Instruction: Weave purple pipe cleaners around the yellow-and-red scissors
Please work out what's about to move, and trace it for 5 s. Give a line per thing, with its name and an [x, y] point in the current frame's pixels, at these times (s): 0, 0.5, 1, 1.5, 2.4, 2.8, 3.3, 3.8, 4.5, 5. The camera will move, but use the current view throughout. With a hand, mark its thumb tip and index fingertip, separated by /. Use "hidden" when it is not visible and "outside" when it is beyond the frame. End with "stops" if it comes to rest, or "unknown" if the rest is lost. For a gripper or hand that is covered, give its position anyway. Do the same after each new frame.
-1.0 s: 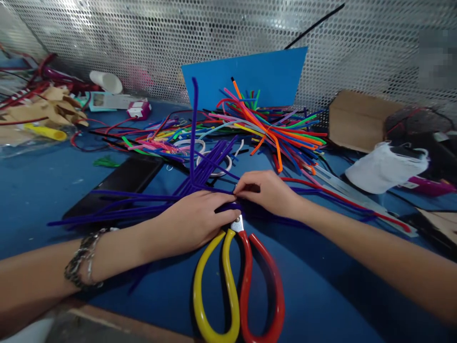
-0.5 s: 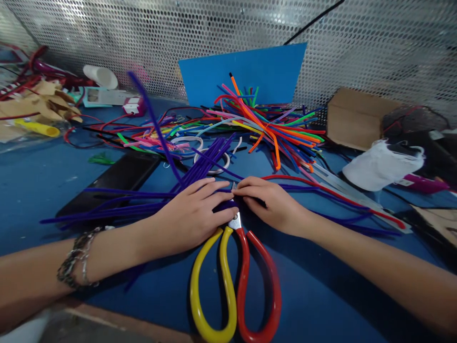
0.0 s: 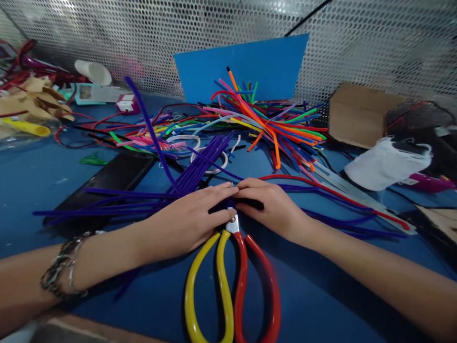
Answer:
bunch of long purple pipe cleaners: [228, 203] [230, 204] [231, 204] [230, 204] [230, 204] [229, 205] [228, 203] [228, 203] [225, 206] [217, 212]
left hand: [220, 221]/[234, 216] [220, 219]/[233, 216] [218, 221]/[234, 214] [218, 222]/[234, 215] [218, 225]/[228, 214] [217, 222]/[229, 197] [213, 209]/[222, 203] [217, 211]/[220, 210] [206, 197]/[210, 198] [195, 223]/[204, 223]
right hand: [236, 202]/[228, 203] [242, 207]/[227, 207] [269, 190]/[262, 190] [287, 175]/[279, 175] [245, 216]/[232, 212] [248, 220]/[235, 214] [249, 219]/[236, 214] [248, 219]/[236, 214] [227, 217]/[222, 197] [224, 200]/[224, 206]

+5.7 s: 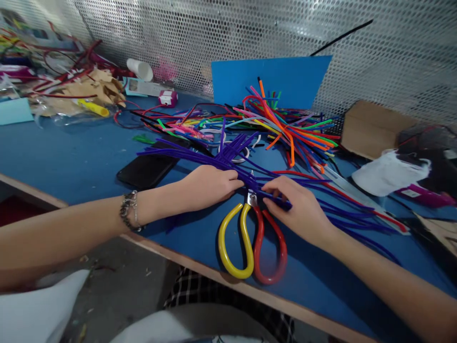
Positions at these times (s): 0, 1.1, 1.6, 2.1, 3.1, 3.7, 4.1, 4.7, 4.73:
left hand: [231, 189]/[236, 186] [241, 189]/[242, 190] [242, 187]/[240, 187] [250, 186]/[242, 189] [244, 188]/[240, 191] [243, 188]/[238, 191] [244, 192]/[244, 193] [242, 188]/[239, 191] [241, 188]/[238, 191]
right hand: [268, 197]/[262, 194] [266, 208]/[248, 203] stops

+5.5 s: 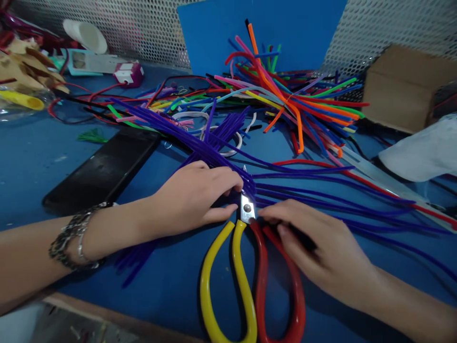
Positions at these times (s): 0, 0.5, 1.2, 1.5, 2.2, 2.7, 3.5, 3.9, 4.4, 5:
single purple pipe cleaner: hidden hidden [187, 144] [212, 108] [346, 190] [352, 197] [337, 202] [336, 211] [327, 219] [334, 202]
left hand: [233, 204]/[235, 195] [235, 201]/[234, 199] [231, 202]/[228, 198] [233, 202]/[235, 198] [237, 208]/[237, 201] [238, 210]/[237, 201] [239, 210]/[239, 204] [237, 210]/[238, 200] [239, 210]/[238, 191] [234, 202]/[230, 199]
right hand: [281, 224]/[258, 218] [275, 213]/[263, 207] [244, 191]/[243, 193] [255, 196]/[261, 197] [266, 210]/[273, 218] [266, 206]/[268, 214] [260, 205]/[256, 213] [269, 207]/[268, 211] [267, 203]/[264, 209] [269, 199]/[270, 203]

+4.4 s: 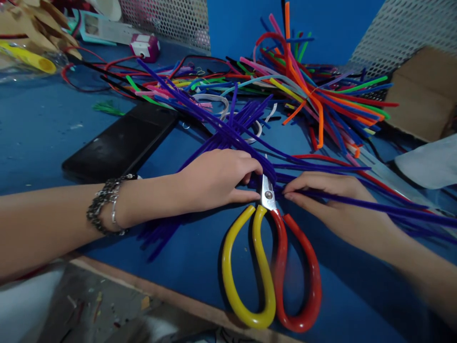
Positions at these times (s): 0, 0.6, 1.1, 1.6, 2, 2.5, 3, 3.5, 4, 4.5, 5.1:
bunch of long purple pipe cleaners: [266, 171] [267, 171] [269, 173] [263, 171] [266, 170] [270, 173] [269, 174] [268, 176] [263, 175] [261, 167] [264, 127]
single purple pipe cleaner: [371, 206] [382, 189] [412, 130] [287, 38] [172, 142] [176, 144] [176, 144] hidden hidden hidden hidden
left hand: [258, 197]/[257, 179] [254, 188]/[249, 185] [259, 188]/[248, 190] [253, 182]/[249, 191] [254, 200]/[246, 204] [269, 190]/[277, 164] [266, 178]/[268, 169] [240, 175]/[253, 171] [233, 175]/[245, 172] [238, 155]/[260, 151] [270, 130]/[260, 156]
right hand: [288, 192]/[284, 198] [292, 188]/[290, 193] [297, 177]/[293, 174] [276, 171]/[263, 172] [273, 180]/[256, 180] [296, 209]/[264, 202] [288, 213]/[263, 204] [294, 211]/[263, 205] [293, 211]/[269, 181] [286, 216]/[262, 183] [254, 162]/[256, 169]

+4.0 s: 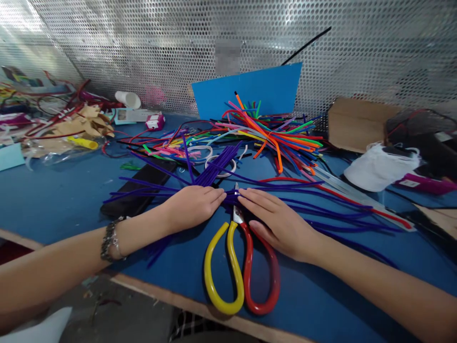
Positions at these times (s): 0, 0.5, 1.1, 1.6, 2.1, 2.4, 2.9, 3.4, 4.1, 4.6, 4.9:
bunch of long purple pipe cleaners: [233, 197] [231, 192] [225, 167] [246, 179] [248, 179] stops
left hand: [213, 200]/[224, 197] [214, 186]/[230, 181] [223, 170]/[225, 184] [218, 215]/[232, 200] [216, 215]/[231, 205] [216, 211]/[226, 201] [219, 210]/[230, 204] [218, 212]/[233, 202] [232, 206]/[232, 207] [228, 205]/[226, 206] [228, 203]/[226, 205]
right hand: [251, 219]/[236, 200] [247, 223]/[234, 203] [226, 189]/[229, 193] [235, 184]/[233, 191] [235, 183]/[234, 191] [236, 184]/[235, 190] stops

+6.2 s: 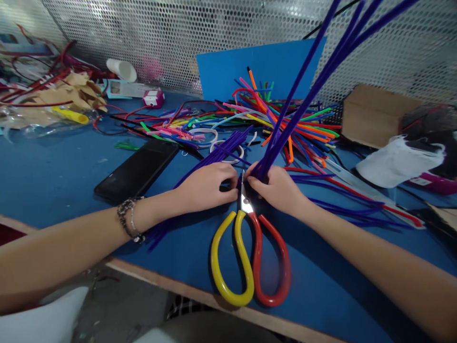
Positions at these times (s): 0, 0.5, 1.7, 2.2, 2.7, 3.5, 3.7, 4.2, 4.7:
left hand: [235, 188]/[233, 189] [234, 182]/[237, 181] [229, 214]/[238, 198] [235, 178]/[238, 176] [236, 178]/[237, 178] [236, 172]/[236, 171] [235, 185]/[238, 183] [244, 184]/[239, 185] [245, 189]/[238, 187]

